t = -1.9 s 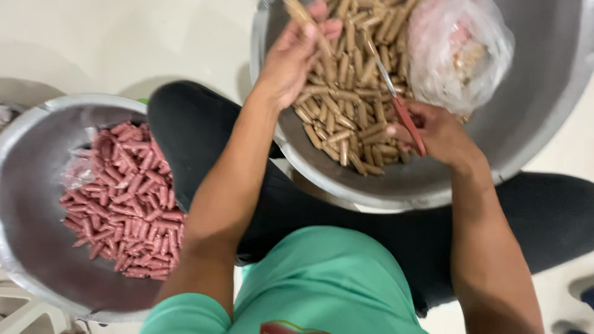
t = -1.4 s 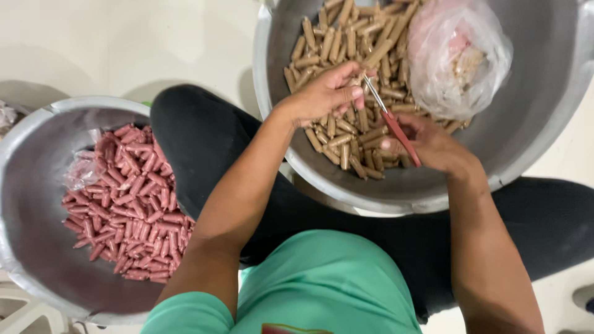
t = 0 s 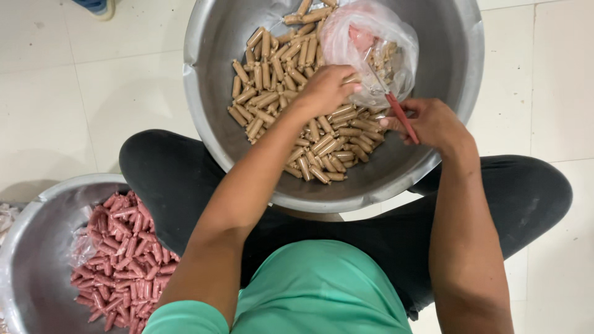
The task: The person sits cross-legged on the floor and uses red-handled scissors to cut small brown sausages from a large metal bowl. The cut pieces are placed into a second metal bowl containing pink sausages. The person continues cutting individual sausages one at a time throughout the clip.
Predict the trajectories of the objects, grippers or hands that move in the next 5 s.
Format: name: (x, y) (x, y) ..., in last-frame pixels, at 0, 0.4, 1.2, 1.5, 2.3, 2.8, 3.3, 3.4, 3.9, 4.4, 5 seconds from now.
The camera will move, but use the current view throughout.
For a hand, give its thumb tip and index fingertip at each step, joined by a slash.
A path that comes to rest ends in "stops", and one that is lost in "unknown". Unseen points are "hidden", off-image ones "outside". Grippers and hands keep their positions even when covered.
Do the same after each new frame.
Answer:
red-handled scissors: (390, 97) (366, 112) (324, 131) (329, 120) (374, 104) (389, 101) (374, 98) (360, 105) (320, 130) (311, 127) (332, 121)
brown sausage link: hidden (293, 90) (293, 116) (307, 106) (347, 81) (360, 84) hidden hidden hidden hidden hidden
brown sausage link: hidden hidden hidden hidden hidden hidden (299, 81) (294, 86) (284, 98) (280, 125) (298, 98)
left hand: (361, 86)/(361, 80) (300, 94)/(304, 102) (294, 124)/(297, 128) (284, 114)/(299, 104) (349, 93)/(342, 99) (364, 93)/(357, 99) (306, 83)/(311, 84) (302, 86)/(305, 82) (276, 104)/(288, 91) (278, 116)/(298, 103) (296, 105)/(305, 99)
right hand: (381, 123)/(387, 118) (362, 136)/(363, 127) (327, 158)/(324, 141) (329, 152)/(334, 139) (364, 136)/(370, 114) (379, 125)/(390, 125) (371, 128)/(373, 120) (355, 129)/(358, 121) (315, 156)/(319, 148) (308, 157)/(311, 142) (325, 147)/(329, 129)

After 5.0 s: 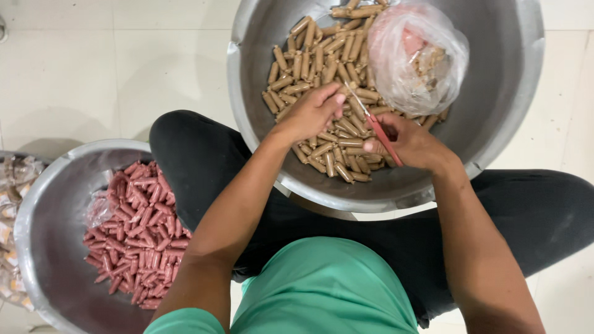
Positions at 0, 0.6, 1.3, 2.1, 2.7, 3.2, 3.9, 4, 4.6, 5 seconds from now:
red-handled scissors: (372, 120) (431, 108) (372, 116) (363, 119) (415, 107) (419, 112) (376, 122) (374, 122) (392, 122) (444, 105)
brown sausage link: hidden (362, 93) (334, 70) (330, 101) (391, 83) hidden hidden hidden hidden hidden
brown sausage link: hidden hidden hidden hidden hidden (357, 100) (346, 100) (343, 105) (364, 103) (402, 85)
left hand: (339, 99)/(348, 95) (378, 57)/(390, 51) (330, 82)/(341, 82) (328, 107)/(335, 106) (390, 86)/(398, 87) (357, 91)/(365, 91) (345, 111)/(352, 96) (345, 116)/(355, 101) (372, 114)/(376, 100) (405, 95)/(412, 91)
right hand: (362, 145)/(367, 127) (414, 128)/(422, 134) (366, 144)/(369, 139) (357, 147)/(362, 137) (401, 132)/(407, 127) (407, 138)/(412, 134) (370, 148)/(375, 142) (368, 147)/(374, 141) (386, 149)/(390, 132) (427, 131)/(435, 130)

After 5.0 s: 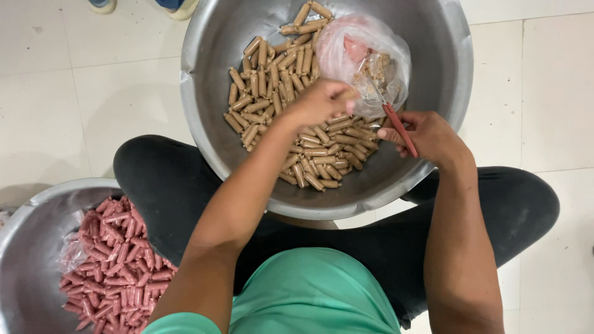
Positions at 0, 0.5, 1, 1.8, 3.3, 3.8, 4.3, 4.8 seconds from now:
red-handled scissors: (387, 109) (354, 128) (330, 140) (323, 141) (342, 130) (350, 112) (379, 98) (367, 104)
brown sausage link: hidden (313, 112) (300, 129) (288, 115) hidden hidden hidden hidden
brown sausage link: hidden hidden hidden hidden (257, 80) (325, 93) (341, 93) hidden
left hand: (351, 104)/(357, 98) (316, 123)/(324, 109) (301, 138)/(314, 128) (290, 133)/(298, 117) (262, 81)/(249, 74) (331, 102)/(332, 87) (347, 98)/(346, 90) (293, 79)/(290, 76)
right hand: (376, 135)/(384, 132) (351, 151)/(355, 138) (334, 165)/(335, 152) (325, 168)/(328, 154) (350, 152)/(349, 141) (339, 141)/(348, 128) (367, 118)/(376, 125) (358, 129)/(364, 128)

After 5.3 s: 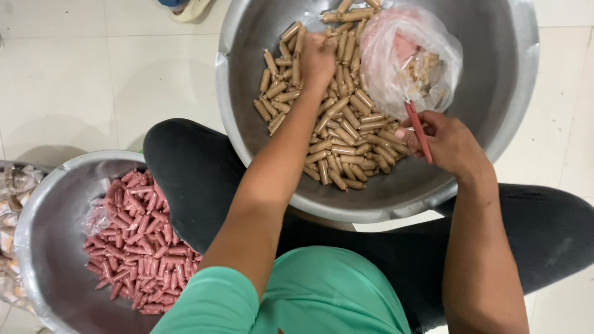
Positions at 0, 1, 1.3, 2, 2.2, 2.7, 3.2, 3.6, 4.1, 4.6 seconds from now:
red-handled scissors: (409, 106) (413, 108) (420, 109) (408, 111) (410, 111) (421, 108) (411, 101) (400, 96) (414, 101) (423, 96)
brown sausage link: (329, 41) (388, 79) (395, 84) (391, 88) (395, 89) hidden hidden hidden hidden hidden
brown sausage link: hidden hidden hidden hidden hidden hidden hidden (260, 48) (313, 104) hidden
left hand: (328, 42)/(327, 40) (393, 88)/(397, 77) (403, 93)/(405, 83) (394, 99)/(390, 100) (395, 101)/(393, 101) (344, 133)/(343, 131) (306, 77)/(298, 80) (248, 40)/(275, 45) (310, 125)/(321, 113) (325, 164)/(329, 144)
right hand: (396, 133)/(402, 131) (396, 135)/(403, 123) (402, 134)/(415, 136) (390, 136)/(405, 132) (394, 136)/(406, 130) (404, 134)/(417, 132) (395, 128)/(413, 127) (385, 124)/(404, 120) (398, 126)/(413, 118) (403, 125)/(424, 122)

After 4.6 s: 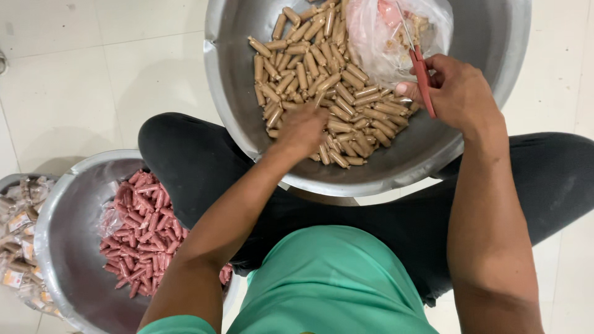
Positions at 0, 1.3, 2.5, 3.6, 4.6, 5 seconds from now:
red-handled scissors: (416, 56) (329, 110) (418, 80) (353, 102) (343, 100) (338, 103)
brown sausage link: (322, 93) (301, 97) (394, 60) hidden hidden hidden
brown sausage link: hidden hidden hidden (320, 68) (302, 58) (314, 85)
left hand: (325, 141)/(327, 121) (295, 98)/(312, 85) (392, 65)/(389, 75) (316, 87)/(327, 73) (294, 76)/(304, 63) (305, 95)/(320, 84)
right hand: (399, 88)/(420, 84) (327, 138)/(331, 128) (405, 109)/(413, 103) (349, 130)/(351, 118) (336, 129)/(340, 116) (333, 129)/(337, 117)

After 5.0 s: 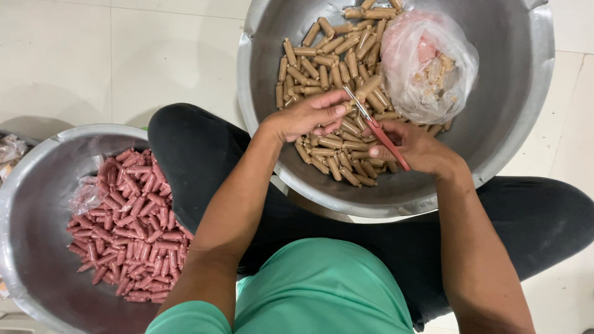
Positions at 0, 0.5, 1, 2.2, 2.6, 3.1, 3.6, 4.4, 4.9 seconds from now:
red-handled scissors: (372, 124) (370, 120) (430, 114) (391, 126) (380, 129) (390, 127) (461, 116) (391, 133) (386, 128)
brown sausage link: (351, 102) (340, 104) (408, 92) hidden hidden hidden hidden hidden hidden
brown sausage link: hidden hidden hidden (361, 102) (351, 114) (362, 107) hidden hidden hidden
left hand: (341, 110)/(355, 102) (333, 109)/(342, 110) (412, 100)/(409, 101) (360, 115)/(370, 114) (351, 122)/(359, 122) (373, 119)/(364, 119) (429, 91)/(423, 100) (367, 121)/(376, 110) (370, 112)/(371, 115)
right hand: (364, 149)/(367, 137) (361, 150)/(366, 140) (415, 141)/(422, 141) (384, 152)/(387, 143) (374, 155)/(377, 142) (378, 152)/(384, 137) (446, 141)/(454, 141) (384, 160)/(386, 147) (378, 154)/(381, 139)

